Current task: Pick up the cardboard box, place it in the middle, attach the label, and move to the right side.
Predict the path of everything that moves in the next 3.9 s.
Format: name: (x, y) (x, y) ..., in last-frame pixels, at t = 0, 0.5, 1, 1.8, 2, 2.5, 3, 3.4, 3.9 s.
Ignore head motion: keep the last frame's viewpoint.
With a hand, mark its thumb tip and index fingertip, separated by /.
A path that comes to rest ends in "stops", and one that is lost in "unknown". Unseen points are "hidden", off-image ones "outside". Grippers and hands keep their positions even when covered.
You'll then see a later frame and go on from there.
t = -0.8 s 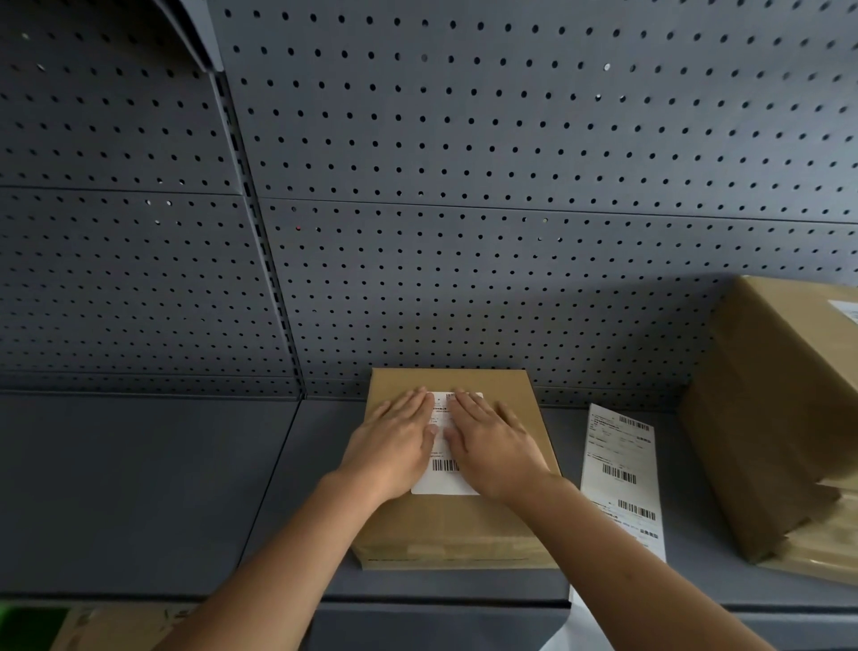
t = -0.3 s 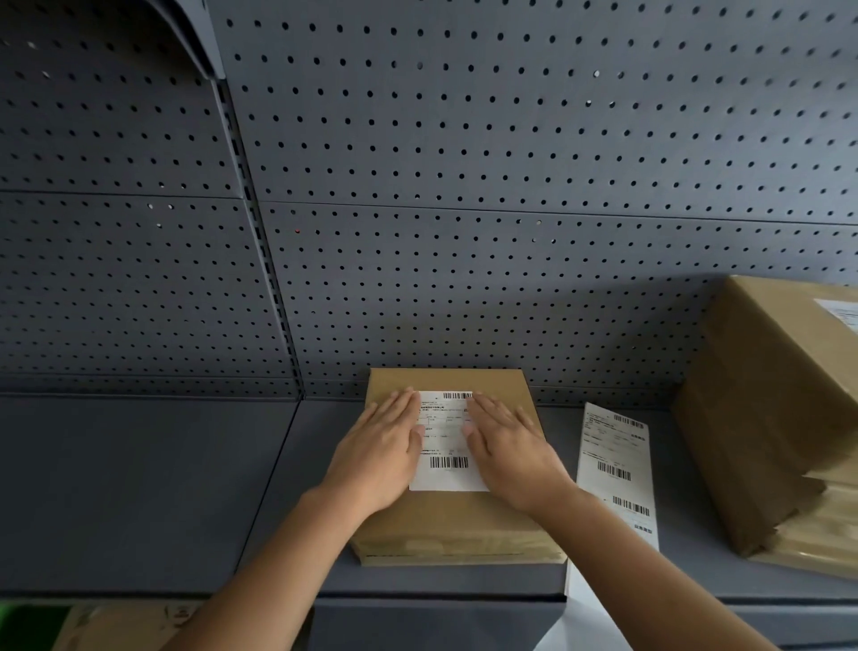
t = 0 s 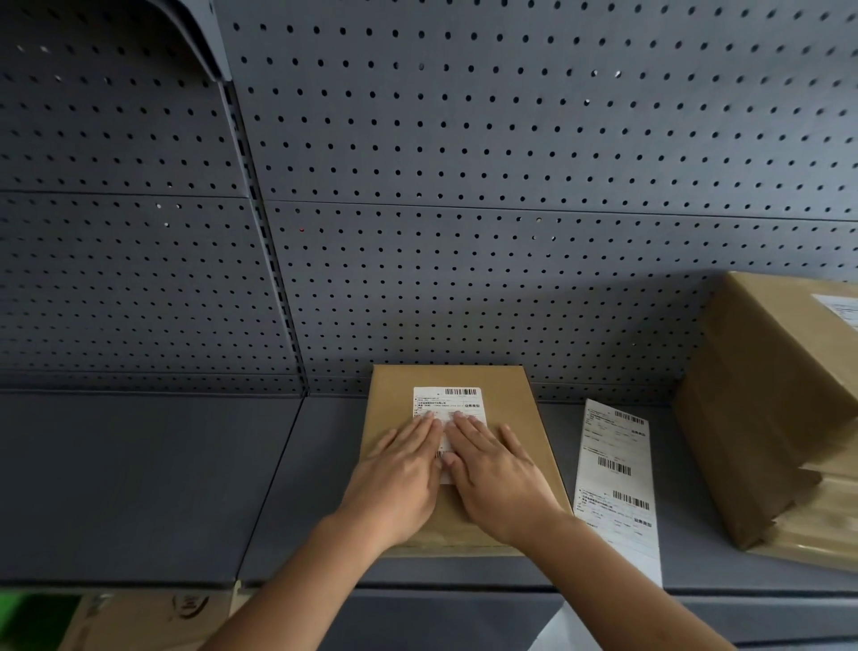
flat brown cardboard box with white shipping label: (453, 452) (453, 452) (453, 452) (459, 448) (458, 445) (541, 385) outside outside outside
left hand: (439, 449)/(439, 405) (394, 447)/(387, 401) (414, 508)/(409, 449) (391, 463)/(383, 446) (401, 473)/(396, 447) (469, 412)/(463, 373) (849, 248)/(821, 213) outside outside/(849, 272)
right hand: (454, 453)/(448, 415) (494, 455)/(499, 416) (476, 516)/(482, 488) (525, 467)/(545, 447) (523, 473)/(530, 449) (644, 430)/(640, 393) outside outside outside

